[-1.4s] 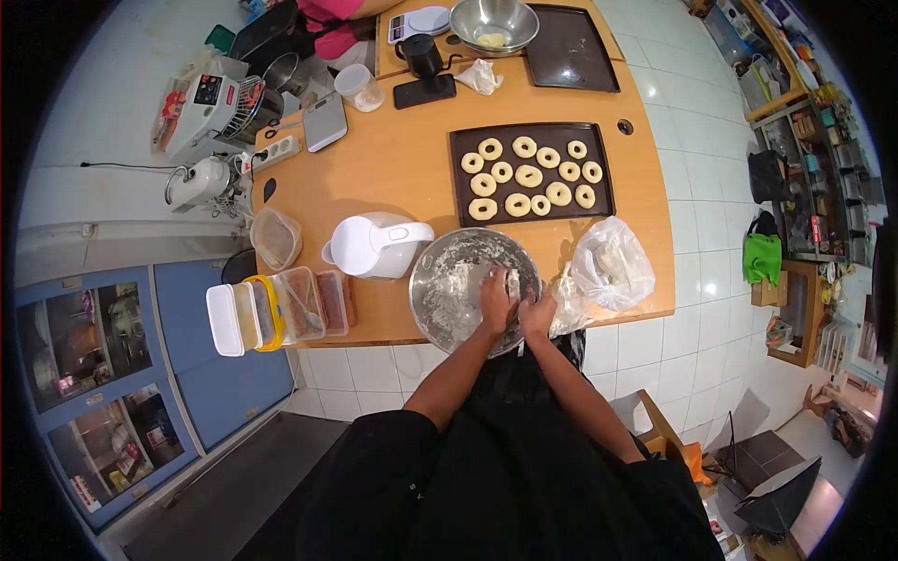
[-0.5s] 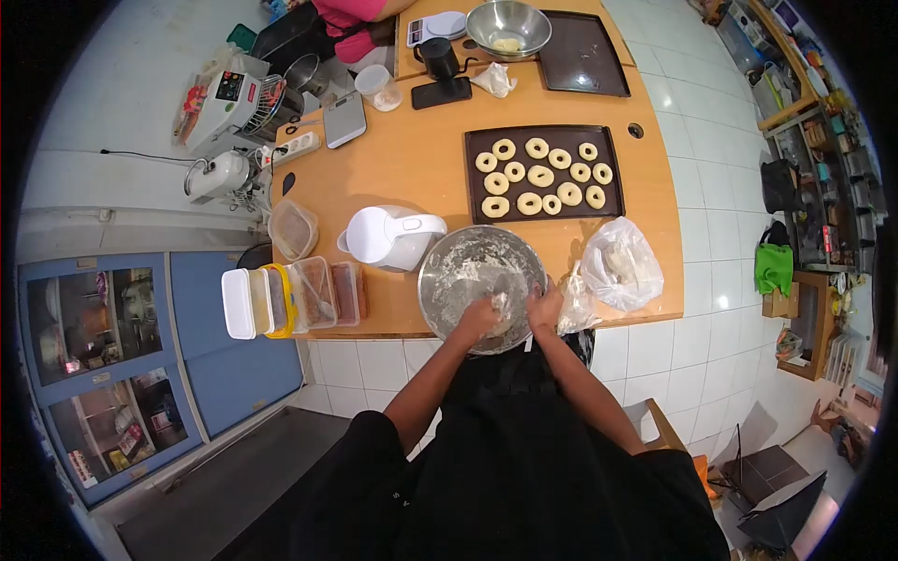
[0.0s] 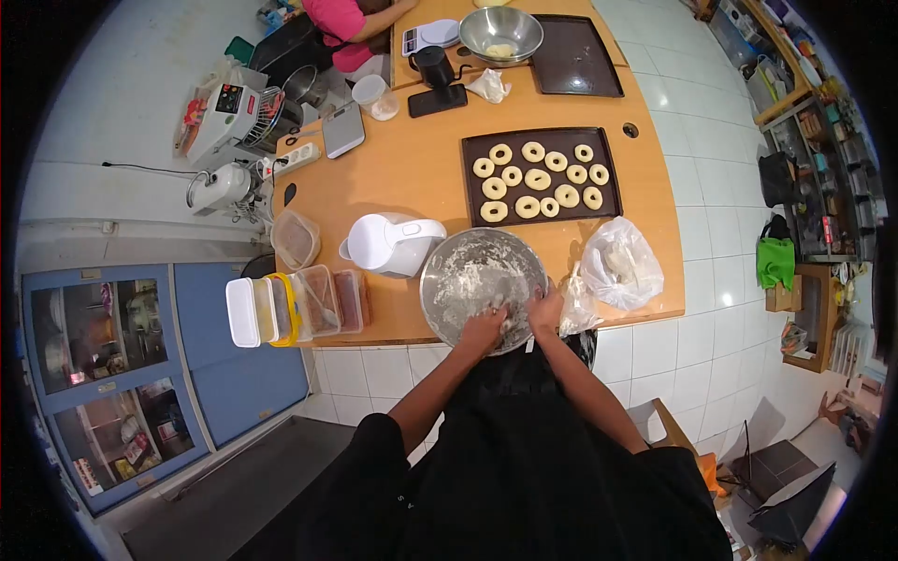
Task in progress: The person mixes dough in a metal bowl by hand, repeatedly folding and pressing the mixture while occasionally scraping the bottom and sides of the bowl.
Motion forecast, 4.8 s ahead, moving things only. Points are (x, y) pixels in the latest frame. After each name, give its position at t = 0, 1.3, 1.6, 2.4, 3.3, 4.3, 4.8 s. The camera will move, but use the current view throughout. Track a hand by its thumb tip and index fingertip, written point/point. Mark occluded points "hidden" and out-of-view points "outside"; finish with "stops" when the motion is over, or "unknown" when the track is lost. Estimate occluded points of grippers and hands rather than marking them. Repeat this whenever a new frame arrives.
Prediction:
lump of pale dough: (497, 321) (490, 312) (489, 304) (490, 277) (505, 308) (484, 311) (496, 308)
left hand: (497, 328)/(505, 305) (493, 325)/(493, 306) (499, 311)/(493, 287) (501, 278)/(489, 256) (519, 317)/(510, 298) (483, 323)/(479, 308) (504, 314)/(494, 297)

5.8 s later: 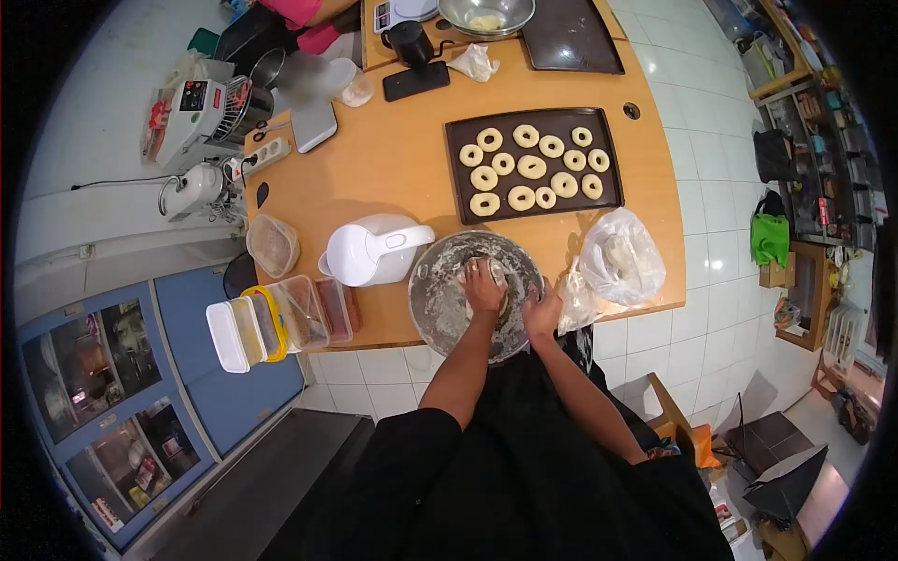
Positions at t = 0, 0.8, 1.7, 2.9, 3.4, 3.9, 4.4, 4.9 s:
lump of pale dough: (487, 279) (486, 303) (482, 313) (506, 302) (473, 320) (481, 324) (486, 291) (472, 290)
left hand: (501, 281)/(485, 257) (494, 301)/(487, 290) (487, 308)/(479, 303) (518, 304)/(509, 288) (484, 318)/(472, 307) (497, 336)/(487, 318) (495, 287)/(483, 277) (448, 260)/(460, 257)

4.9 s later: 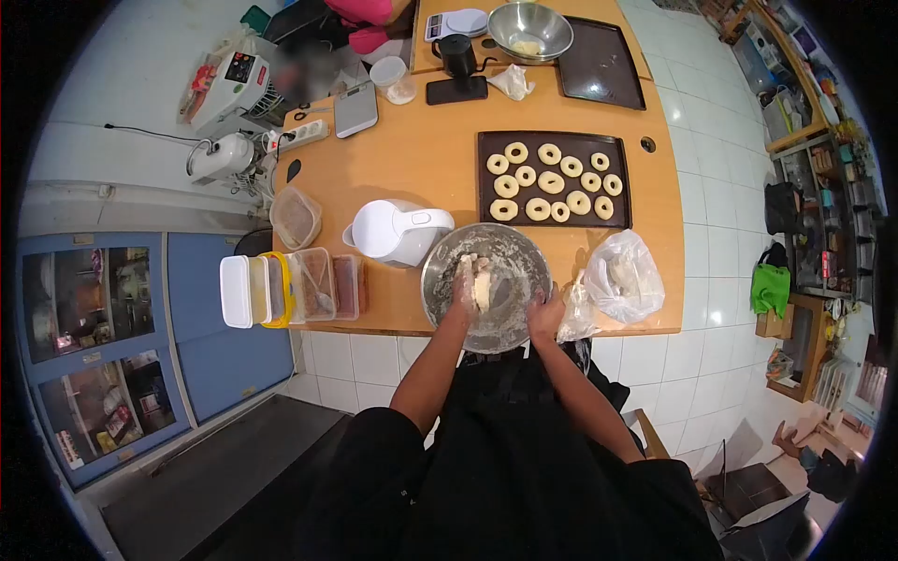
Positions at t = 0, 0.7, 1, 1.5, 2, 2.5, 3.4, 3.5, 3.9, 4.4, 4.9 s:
lump of pale dough: (481, 288) (490, 307) (487, 311) (495, 289) (497, 278) (506, 297) (490, 328) (489, 316) (492, 307) (491, 310) (474, 310)
left hand: (463, 256)/(474, 256) (498, 313)/(491, 298) (489, 316)/(492, 302) (508, 301)/(502, 282) (508, 267)/(499, 252) (515, 300)/(508, 287) (493, 333)/(502, 318) (492, 321)/(498, 306) (495, 312)/(490, 295) (499, 315)/(491, 297) (488, 320)/(480, 310)

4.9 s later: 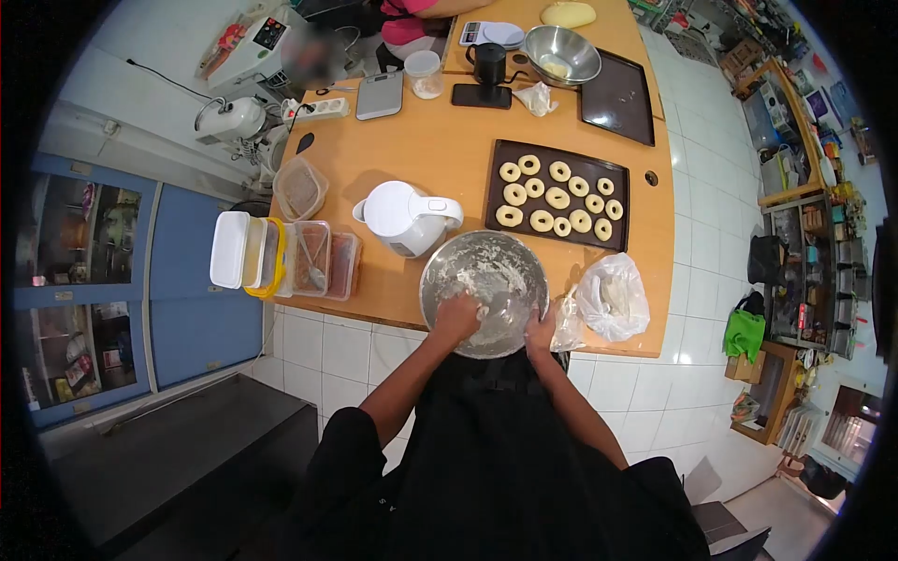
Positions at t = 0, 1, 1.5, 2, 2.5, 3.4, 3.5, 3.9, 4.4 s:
lump of pale dough: (467, 307) (501, 279) (489, 307) (462, 288) (478, 311) (482, 280) (481, 288) (482, 309) (470, 312)
left hand: (480, 319)/(473, 309) (514, 276)/(506, 262) (504, 311)/(495, 297) (465, 296)/(458, 282) (481, 314)/(479, 307) (495, 282)/(491, 259) (496, 289)/(495, 266) (495, 311)/(489, 298) (477, 327)/(481, 311)

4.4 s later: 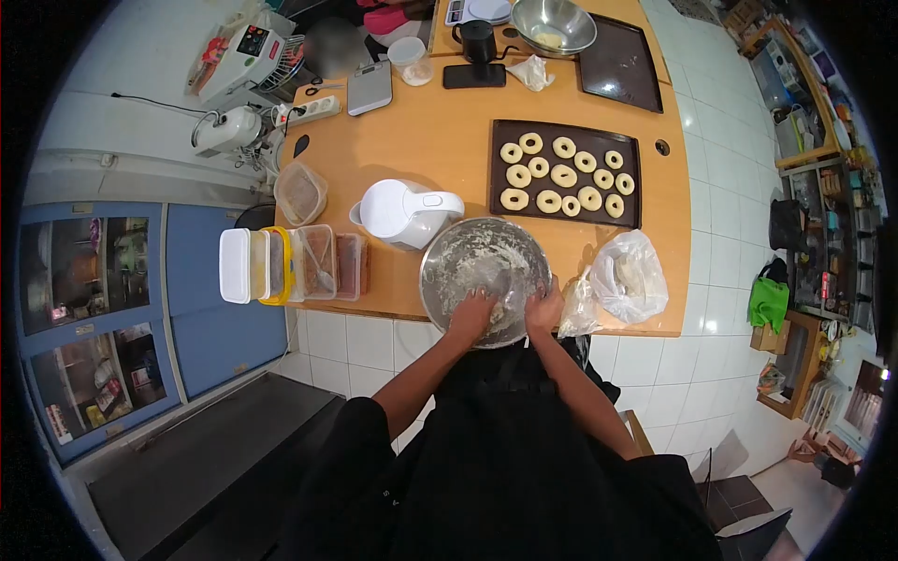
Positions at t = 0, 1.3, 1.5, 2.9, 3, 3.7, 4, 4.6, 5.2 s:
large floury metal mixing bowl: (485, 282) (486, 280) (488, 279) (505, 288) (501, 290) (495, 296) stops
lump of pale dough: (481, 302) (506, 288) (489, 294) (480, 297) (486, 305) (491, 314) (485, 308) (510, 303) (504, 288)
left hand: (489, 317)/(492, 301) (517, 296)/(508, 275) (497, 298)/(490, 279) (497, 322)/(499, 291) (509, 324)/(507, 295) (494, 316)/(493, 300) (491, 311)/(490, 293) (518, 315)/(512, 288) (516, 282)/(505, 255)
right hand: (540, 284)/(546, 275) (541, 287)/(547, 279) (542, 288)/(550, 280) (553, 309)/(558, 306) (549, 313)/(554, 310) (550, 306)/(551, 304) (546, 305)/(551, 307) (544, 307)/(547, 309) (544, 312)/(547, 314)

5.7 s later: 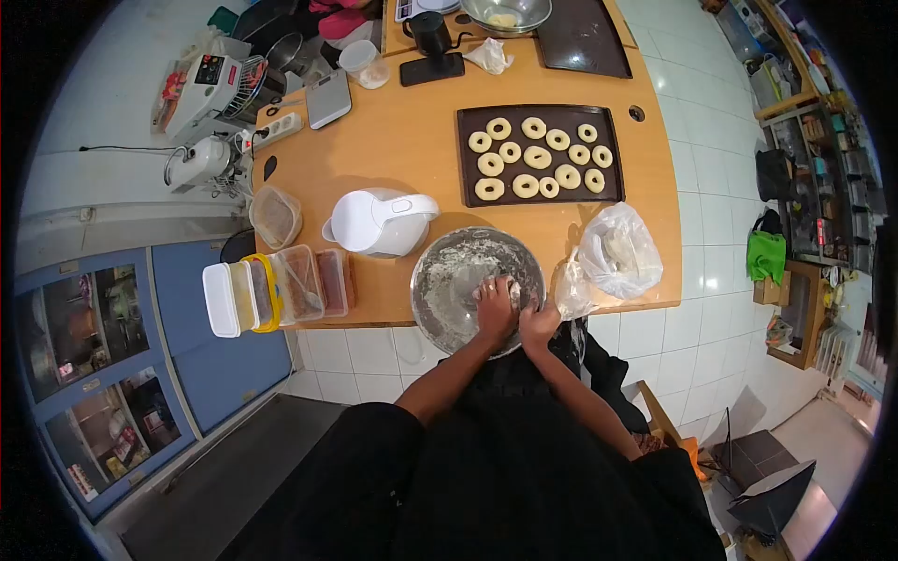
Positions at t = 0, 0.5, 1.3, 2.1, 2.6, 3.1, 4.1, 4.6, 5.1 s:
lump of pale dough: (505, 293) (489, 304) (511, 300) (485, 298) (479, 289) (496, 310) (507, 287) (497, 329) (495, 290)
left hand: (517, 294)/(508, 279) (496, 311)/(497, 294) (517, 298)/(517, 282) (463, 257)/(466, 255) (489, 291)/(476, 275) (506, 314)/(502, 301) (516, 290)/(506, 272) (503, 335)/(509, 320) (501, 289)/(495, 265)

